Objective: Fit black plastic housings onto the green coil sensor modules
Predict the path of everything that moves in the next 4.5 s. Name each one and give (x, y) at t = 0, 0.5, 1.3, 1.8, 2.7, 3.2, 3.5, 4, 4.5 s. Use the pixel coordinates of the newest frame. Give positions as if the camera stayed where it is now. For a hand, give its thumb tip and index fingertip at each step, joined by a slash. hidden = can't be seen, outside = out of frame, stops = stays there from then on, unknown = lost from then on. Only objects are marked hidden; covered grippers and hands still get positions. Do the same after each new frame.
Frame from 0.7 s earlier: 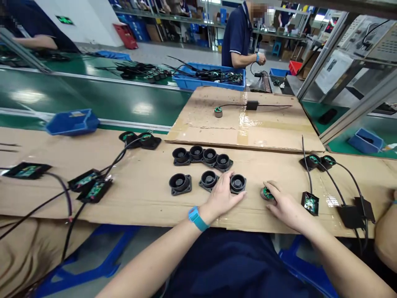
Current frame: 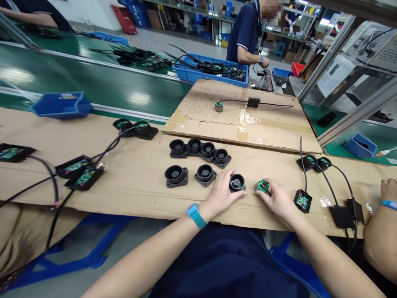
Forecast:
black plastic housing: (236, 183) (235, 182) (237, 186) (258, 169) (293, 171) stops
green coil sensor module with cable: (263, 187) (246, 185) (238, 185) (263, 167) (297, 169) stops
black plastic housing: (205, 174) (205, 174) (205, 174) (205, 174) (222, 178) (231, 176) stops
green coil sensor module with cable: (219, 106) (219, 106) (219, 106) (219, 106) (219, 106) (218, 106) (228, 114) (256, 182) (252, 189)
left hand: (242, 191)/(236, 170) (237, 188)/(237, 174) (236, 191)/(240, 177) (230, 200)/(225, 178) (223, 182)/(224, 168) (233, 188)/(235, 166) (236, 185)/(235, 168) (235, 184)/(232, 169) (238, 185)/(228, 167)
right hand: (259, 191)/(261, 180) (243, 191)/(250, 176) (235, 194)/(238, 178) (253, 175)/(256, 167) (294, 170)/(300, 168) (226, 110)/(215, 103) (224, 116)/(227, 114) (249, 187)/(256, 177) (248, 195)/(250, 182)

